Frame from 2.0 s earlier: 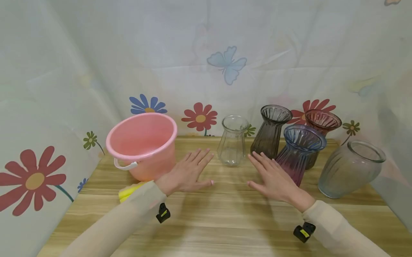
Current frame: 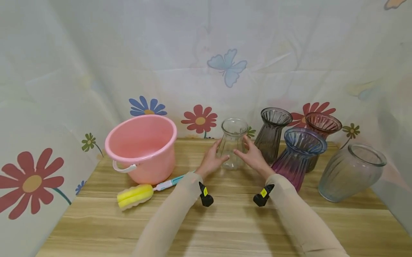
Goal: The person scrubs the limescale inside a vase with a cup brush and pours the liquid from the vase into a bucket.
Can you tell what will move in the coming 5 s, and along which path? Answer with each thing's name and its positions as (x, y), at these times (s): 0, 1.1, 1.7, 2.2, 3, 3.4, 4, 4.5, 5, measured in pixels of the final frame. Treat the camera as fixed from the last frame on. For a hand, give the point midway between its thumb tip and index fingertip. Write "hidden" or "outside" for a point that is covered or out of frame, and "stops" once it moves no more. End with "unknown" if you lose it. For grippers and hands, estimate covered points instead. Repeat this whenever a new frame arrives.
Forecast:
small clear glass vase: (232, 144) (228, 176) (226, 184) stops
yellow sponge cup brush with teal handle: (155, 188) (155, 188) (155, 188) (155, 188) (148, 188) (159, 190) (174, 183) (167, 185) (175, 146)
left hand: (228, 146) (221, 175) (218, 184) (207, 173) (199, 174) (201, 174) (212, 163) (205, 144) (177, 95)
right hand: (241, 142) (237, 172) (237, 181) (236, 180) (233, 180) stops

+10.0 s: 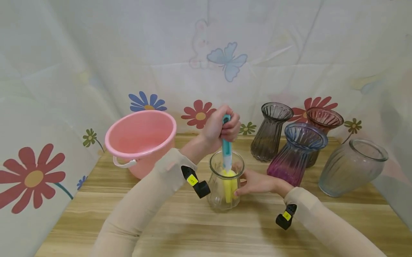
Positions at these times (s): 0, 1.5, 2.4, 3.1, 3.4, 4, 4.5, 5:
yellow sponge cup brush with teal handle: (227, 162) (225, 141) (226, 171) (222, 140) (225, 149) (228, 172) (227, 170) (222, 142)
left hand: (232, 123) (228, 93) (233, 134) (224, 92) (227, 102) (236, 136) (234, 131) (223, 91)

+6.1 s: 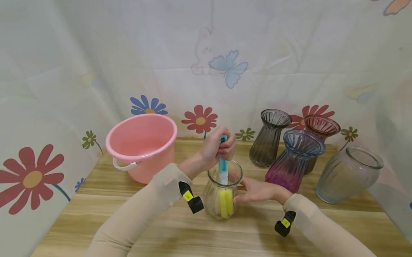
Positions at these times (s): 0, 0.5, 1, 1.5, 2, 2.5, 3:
yellow sponge cup brush with teal handle: (223, 177) (224, 164) (222, 152) (223, 178) (222, 177) (222, 152) (192, 121)
left hand: (228, 141) (229, 121) (225, 104) (229, 139) (228, 136) (224, 103) (180, 49)

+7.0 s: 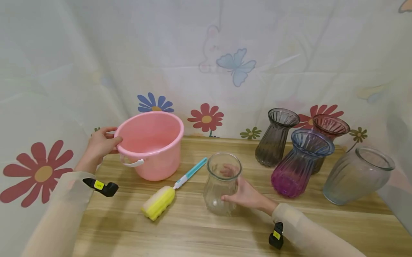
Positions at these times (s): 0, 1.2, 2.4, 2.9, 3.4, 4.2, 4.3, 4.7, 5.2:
small clear glass vase: (222, 185) (203, 111) (197, 110) (213, 119) (225, 144) (224, 145) (223, 143) (221, 137) (220, 136)
left hand: (126, 132) (125, 132) (136, 120) (202, 126) (223, 147) (222, 148) (221, 146) (217, 142) (215, 143)
right hand: (225, 179) (199, 116) (204, 114) (217, 121) (229, 141) (228, 142) (228, 141) (230, 137) (231, 141)

